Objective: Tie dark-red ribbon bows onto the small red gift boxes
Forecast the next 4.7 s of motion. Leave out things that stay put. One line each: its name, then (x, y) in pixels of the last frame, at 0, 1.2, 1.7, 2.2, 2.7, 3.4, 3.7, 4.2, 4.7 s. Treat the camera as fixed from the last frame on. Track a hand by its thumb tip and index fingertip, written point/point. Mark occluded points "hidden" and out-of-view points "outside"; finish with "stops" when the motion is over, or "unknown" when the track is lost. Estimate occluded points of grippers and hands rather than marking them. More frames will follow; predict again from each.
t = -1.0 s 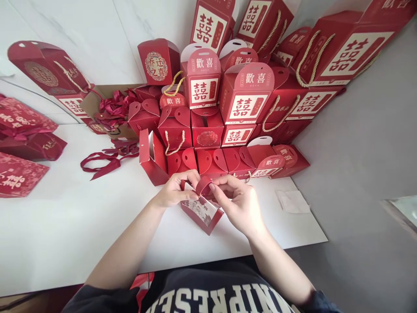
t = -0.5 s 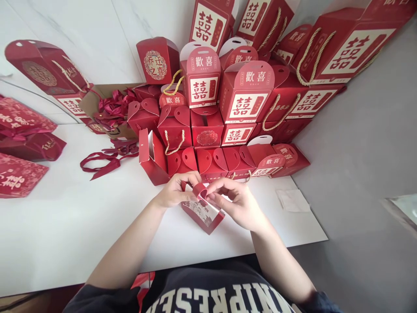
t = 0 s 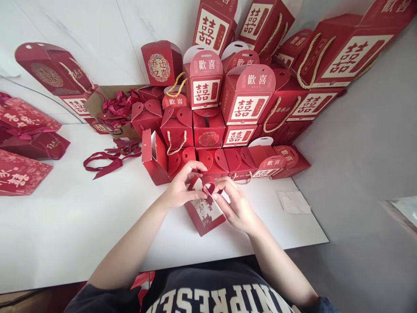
small red gift box with wedding card: (205, 211) (210, 209) (209, 210) (212, 203) (210, 198) (208, 202) (209, 200) stops
dark-red ribbon: (207, 189) (212, 186) (211, 189) (213, 191) (212, 183) (212, 176) (211, 177) (212, 179) (211, 182)
left hand: (208, 197)/(204, 174) (206, 202)/(209, 195) (206, 201)/(208, 194) (207, 193)/(209, 189) (209, 186)/(207, 181) (207, 189)/(209, 185) (207, 188)/(208, 190) (206, 187)/(209, 188) (207, 190)/(212, 185)
right hand: (214, 196)/(212, 196) (215, 199)/(213, 200) (222, 200)/(218, 205) unknown

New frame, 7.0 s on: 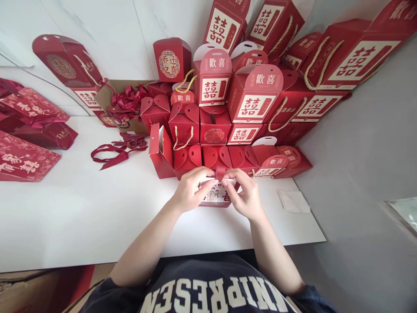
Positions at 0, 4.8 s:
small red gift box with wedding card: (216, 194) (22, 139)
left hand: (215, 181)/(216, 180) (179, 167)/(180, 165)

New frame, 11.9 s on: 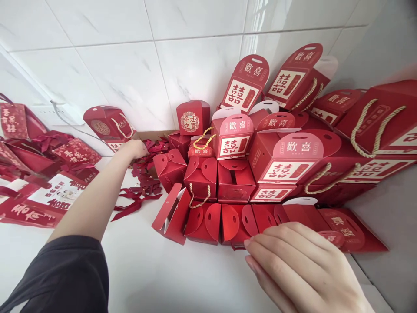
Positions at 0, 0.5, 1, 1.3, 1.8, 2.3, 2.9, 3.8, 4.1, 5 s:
white illustrated wedding card: hidden hidden hidden (143, 143) (143, 149) (146, 163) (157, 218) (242, 290) (248, 292) outside
right hand: (255, 253)/(250, 254) (256, 255)/(254, 257) (256, 255)/(254, 257) (255, 251)/(252, 256) (256, 253)/(252, 257) (253, 259)/(250, 264) (242, 284)/(228, 260) (284, 301)/(289, 288) (272, 288)/(273, 293) outside

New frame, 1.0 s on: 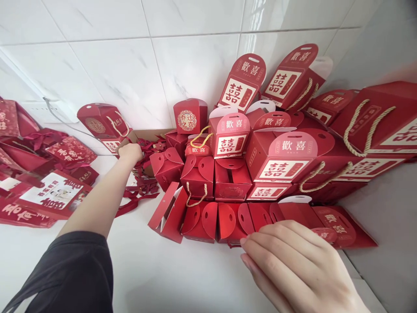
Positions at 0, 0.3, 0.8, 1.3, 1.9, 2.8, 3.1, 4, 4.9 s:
small red folding gift box: (169, 213) (169, 213) (169, 213) (169, 213) (169, 213) (169, 213) (169, 213) (168, 216) outside
white illustrated wedding card: hidden (140, 141) (140, 147) (142, 161) (153, 216) (236, 286) (243, 287) outside outside
left hand: (149, 154)/(142, 152) (141, 134)/(135, 131) (136, 135)/(127, 136) unknown
right hand: (250, 251)/(248, 254) (249, 248)/(246, 252) (250, 249)/(247, 254) (248, 256)/(245, 260) (236, 280)/(222, 256) (278, 295)/(282, 283) (266, 284)/(266, 288) outside outside

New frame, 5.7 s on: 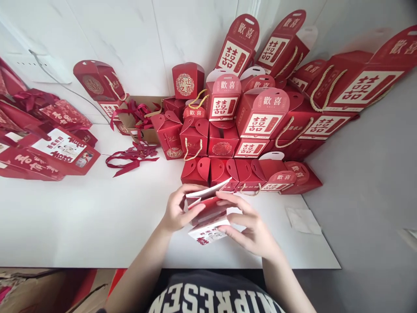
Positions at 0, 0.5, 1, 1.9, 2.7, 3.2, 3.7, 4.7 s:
small red folding gift box: (208, 203) (208, 200) (205, 209) (206, 207) (208, 207) (203, 232) (202, 231) (199, 224)
white illustrated wedding card: (210, 230) (229, 217) (219, 187) (206, 201) (208, 202) (205, 226) (202, 224) (199, 220)
left hand: (201, 206)/(202, 191) (192, 200)/(201, 199) (196, 193)/(194, 175) (199, 197)/(201, 185) (198, 194)/(208, 187) (200, 195)/(204, 208) (181, 181)/(187, 180) unknown
right hand: (223, 226)/(224, 230) (239, 204)/(236, 209) (232, 176)/(230, 183) (218, 199)/(213, 193) (221, 200)/(213, 195) (225, 226)/(209, 225) (210, 217)/(202, 217) (210, 217)/(200, 214)

